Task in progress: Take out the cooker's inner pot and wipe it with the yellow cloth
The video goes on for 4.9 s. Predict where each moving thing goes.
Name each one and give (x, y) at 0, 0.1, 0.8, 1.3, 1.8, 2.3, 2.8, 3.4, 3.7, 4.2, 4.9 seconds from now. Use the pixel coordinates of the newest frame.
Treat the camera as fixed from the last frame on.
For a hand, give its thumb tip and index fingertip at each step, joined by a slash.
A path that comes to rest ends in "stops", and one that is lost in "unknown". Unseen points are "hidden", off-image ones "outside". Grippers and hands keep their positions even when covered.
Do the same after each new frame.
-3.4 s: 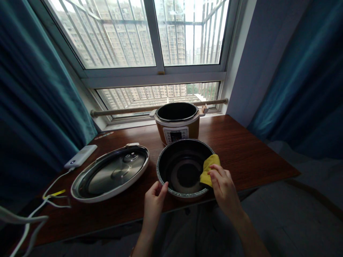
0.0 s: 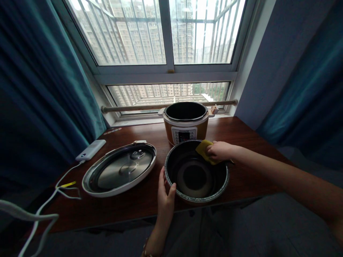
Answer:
yellow cloth: (207, 151) (207, 156) (212, 212) (214, 206) (219, 187) (223, 172) (206, 180) (178, 193) (173, 180) (184, 151) (184, 148)
left hand: (174, 181)/(164, 167) (174, 181)/(164, 167) (174, 181)/(164, 167) (174, 182)/(164, 168) (174, 181)/(164, 168) (173, 181)/(164, 167) (170, 183)/(159, 169) (204, 207)/(205, 198) (177, 189)/(180, 190) (175, 156)/(185, 148) (178, 149)/(178, 151)

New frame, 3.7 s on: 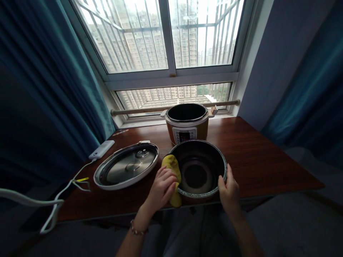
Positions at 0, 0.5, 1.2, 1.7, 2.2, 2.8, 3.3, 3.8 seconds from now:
yellow cloth: (172, 176) (183, 150) (184, 147) (174, 167) (178, 177) (183, 191) (178, 162) (183, 156)
left hand: (175, 184)/(178, 186) (175, 155)/(184, 147) (178, 148)/(178, 150) (184, 183)/(176, 184) unknown

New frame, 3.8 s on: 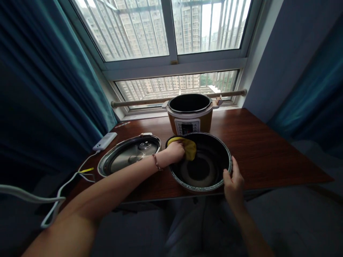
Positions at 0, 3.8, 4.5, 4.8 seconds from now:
yellow cloth: (185, 148) (192, 151) (191, 179) (189, 179)
left hand: (184, 155)/(185, 158) (170, 155)/(171, 147) (171, 155)/(172, 147) (177, 152)/(178, 144)
right hand: (226, 169)/(232, 156) (190, 156)/(192, 154) (191, 185)/(191, 186) (188, 174)/(194, 184)

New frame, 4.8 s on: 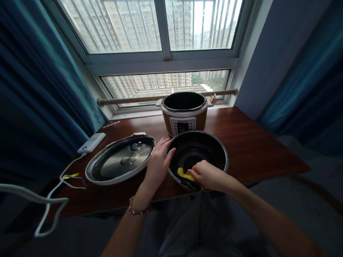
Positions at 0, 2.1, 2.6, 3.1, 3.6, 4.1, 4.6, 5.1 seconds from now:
yellow cloth: (188, 177) (189, 171) (190, 158) (191, 147) (191, 142) (192, 155) (194, 176) (182, 164)
left hand: (176, 151)/(176, 143) (183, 178)/(192, 179) unknown
right hand: (187, 173)/(193, 182) (221, 175)/(217, 179) stops

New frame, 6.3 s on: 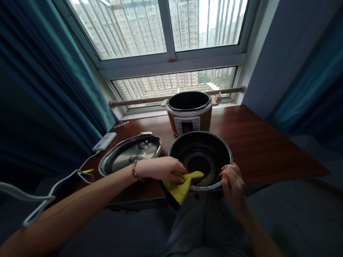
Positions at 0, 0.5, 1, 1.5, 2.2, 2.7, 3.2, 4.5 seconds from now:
yellow cloth: (181, 186) (182, 149) (181, 148) (198, 188) (183, 192) (222, 178) (206, 141) (212, 183)
left hand: (185, 182)/(185, 182) (182, 152)/(181, 151) (179, 155)/(182, 152) (198, 194)/(204, 179) (174, 162)/(168, 152) stops
right hand: (225, 176)/(221, 180) (225, 176)/(221, 180) (225, 176)/(221, 180) (225, 176)/(220, 180) (184, 189)/(182, 175) (225, 176)/(219, 175) (205, 139)/(206, 141) (207, 178)/(213, 181)

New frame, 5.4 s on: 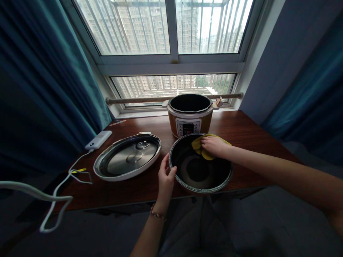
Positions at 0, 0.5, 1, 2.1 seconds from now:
yellow cloth: (206, 146) hidden hidden (225, 197)
left hand: (176, 165)/(170, 153) (176, 165)/(170, 154) (176, 165)/(171, 153) (226, 184)/(225, 186)

